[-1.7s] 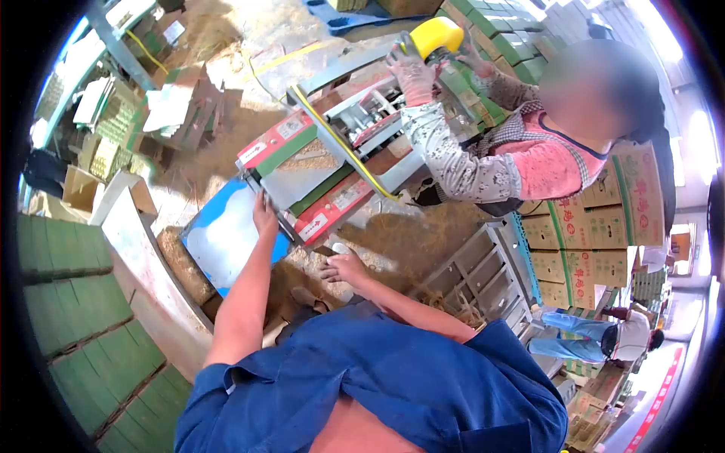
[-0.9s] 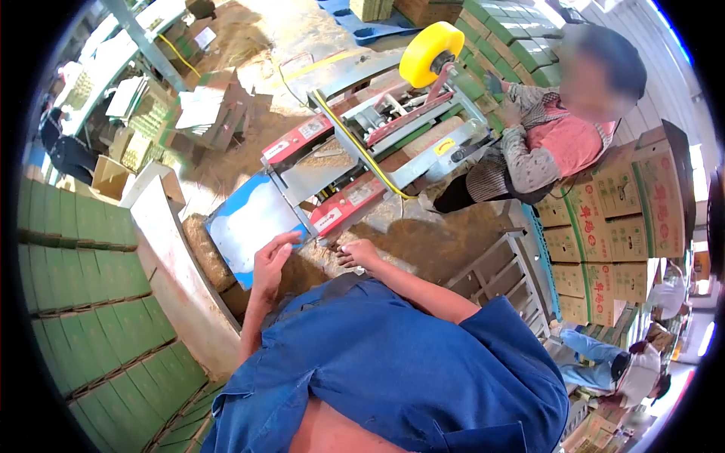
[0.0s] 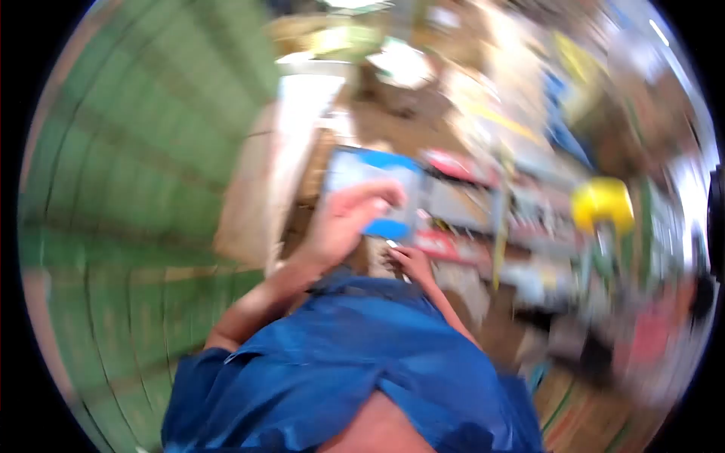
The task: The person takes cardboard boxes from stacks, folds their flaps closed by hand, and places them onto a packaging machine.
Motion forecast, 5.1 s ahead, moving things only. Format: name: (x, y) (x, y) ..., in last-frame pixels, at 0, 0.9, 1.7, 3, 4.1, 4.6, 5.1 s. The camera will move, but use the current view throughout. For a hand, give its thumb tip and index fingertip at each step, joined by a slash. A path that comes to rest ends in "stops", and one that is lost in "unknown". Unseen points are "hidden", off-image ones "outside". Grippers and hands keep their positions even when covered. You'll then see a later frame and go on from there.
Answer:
green cardboard box: hidden (55, 335) (67, 350) (373, 182) (385, 185) (439, 196) hidden
left hand: (382, 207)/(397, 198) (120, 336)/(121, 295) (109, 400)/(80, 354) (342, 214)/(329, 188) (360, 190)/(356, 162) (419, 202)/(416, 177) (366, 256)/(368, 235)

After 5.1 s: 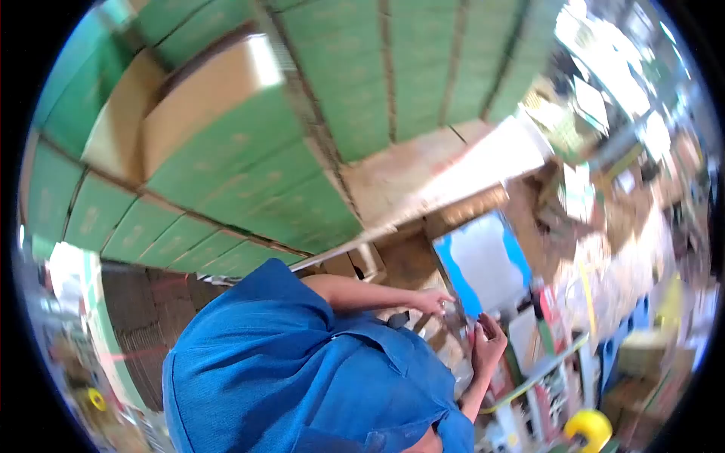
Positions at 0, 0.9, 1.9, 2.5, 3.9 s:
green cardboard box: (204, 122) (195, 116) (157, 161) (99, 200) (495, 263)
left hand: (441, 311)/(456, 298) (322, 266)/(292, 249) (321, 263)/(296, 247) (125, 228)/(216, 147) (474, 256)/(470, 234)
right hand: (477, 324)/(483, 314) (191, 178)/(173, 123) (166, 149)/(149, 116) (53, 134)/(101, 63) (538, 264)/(554, 256)

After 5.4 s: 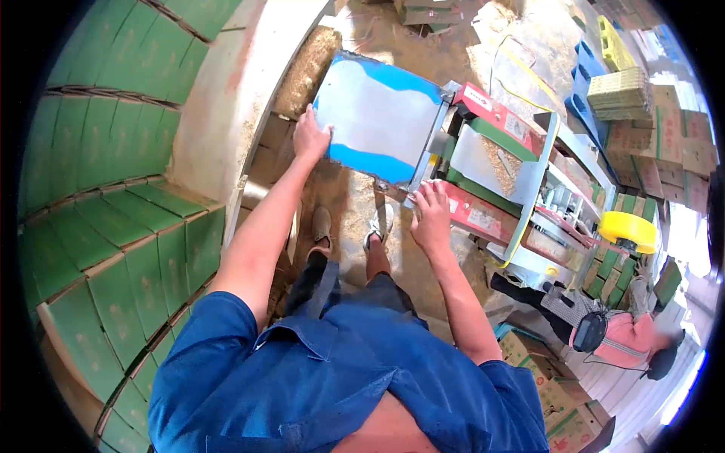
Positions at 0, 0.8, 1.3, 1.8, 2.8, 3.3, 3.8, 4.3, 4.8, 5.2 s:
green cardboard box: (82, 342) (82, 342) (82, 342) (82, 342) hidden (337, 130) (369, 152) (367, 149) (407, 155) (467, 173)
left hand: (330, 126)/(309, 105) (317, 134)/(311, 134) (315, 169)/(308, 169) (299, 187)/(294, 178) unknown
right hand: (420, 213)/(418, 193) (418, 215)/(415, 201) (416, 239)/(412, 224) (407, 233)/(406, 218) unknown

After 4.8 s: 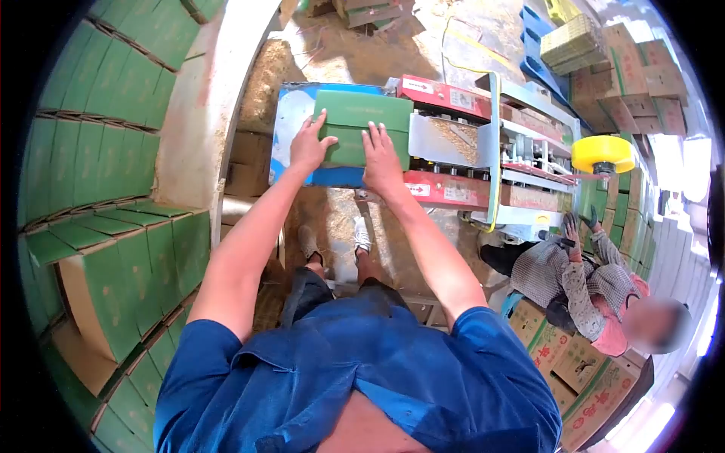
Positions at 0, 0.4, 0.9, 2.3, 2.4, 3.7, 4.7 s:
green cardboard box: (362, 130) (422, 134) hidden hidden hidden hidden hidden
green cardboard box: (96, 300) (96, 300) (96, 300) (323, 104) (327, 112) (409, 119) hidden
green cardboard box: (138, 285) (138, 285) (138, 285) (138, 285) (138, 285) (138, 285) (100, 279)
left hand: (336, 140)/(326, 109) (397, 157)/(395, 126) (189, 268)/(194, 242) (313, 160)/(314, 148) (303, 155)/(285, 138) (384, 127)/(381, 100) (166, 320)/(166, 293)
right hand: (371, 163)/(366, 131) (371, 255)/(372, 236) (138, 330)/(104, 318) (363, 155)/(340, 144) (372, 154)/(357, 148) (381, 187)/(385, 163) (133, 358)/(107, 348)

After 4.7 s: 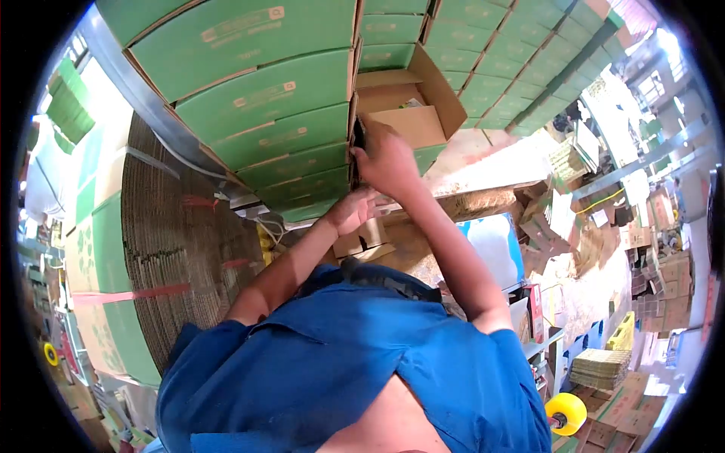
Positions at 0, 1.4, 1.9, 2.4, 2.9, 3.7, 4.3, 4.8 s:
green cardboard box: (402, 116) (501, 249) (497, 261) (497, 260) (499, 268) (505, 306) hidden hidden
green cardboard box: (431, 179) (431, 179) (431, 179) (431, 179) (431, 179) (431, 179) (431, 179) (393, 125)
left hand: (373, 187)/(388, 183) (462, 259)/(474, 254) (484, 245)/(488, 237) (490, 246)/(499, 224) (493, 252)/(508, 242) (500, 286)/(517, 282) (412, 236)/(414, 230) (364, 193)/(379, 194)
right hand: (357, 151)/(363, 116) (498, 296)/(501, 283) (487, 296)/(489, 291) (519, 256)/(529, 257) (492, 286)/(511, 274) (462, 314)/(470, 308) (452, 246)/(457, 229) (362, 166)/(359, 140)

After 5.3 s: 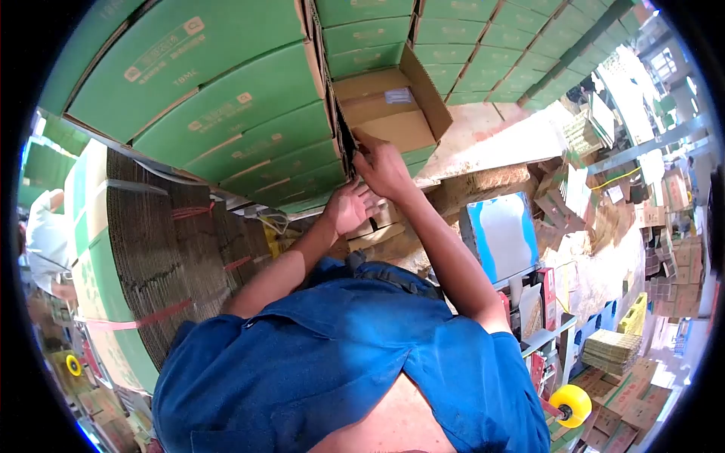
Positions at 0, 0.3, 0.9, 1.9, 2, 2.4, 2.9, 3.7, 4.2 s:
green cardboard box: (387, 116) (389, 114) (502, 226) (501, 236) (501, 239) (514, 255) (520, 284) hidden hidden
left hand: (356, 177)/(378, 179) (349, 178)/(374, 181) (468, 243)/(481, 237) (493, 221)/(499, 199) (494, 223)/(504, 204) (517, 234)/(526, 230) (518, 266)/(527, 262) (368, 197)/(374, 195) (355, 186)/(370, 188)
right hand: (357, 156)/(355, 134) (352, 147)/(357, 136) (505, 280)/(507, 260) (514, 230)/(533, 227) (491, 251)/(512, 237) (511, 276)/(524, 262) (506, 289)/(516, 278) (386, 191)/(393, 158) (358, 175)/(359, 149)

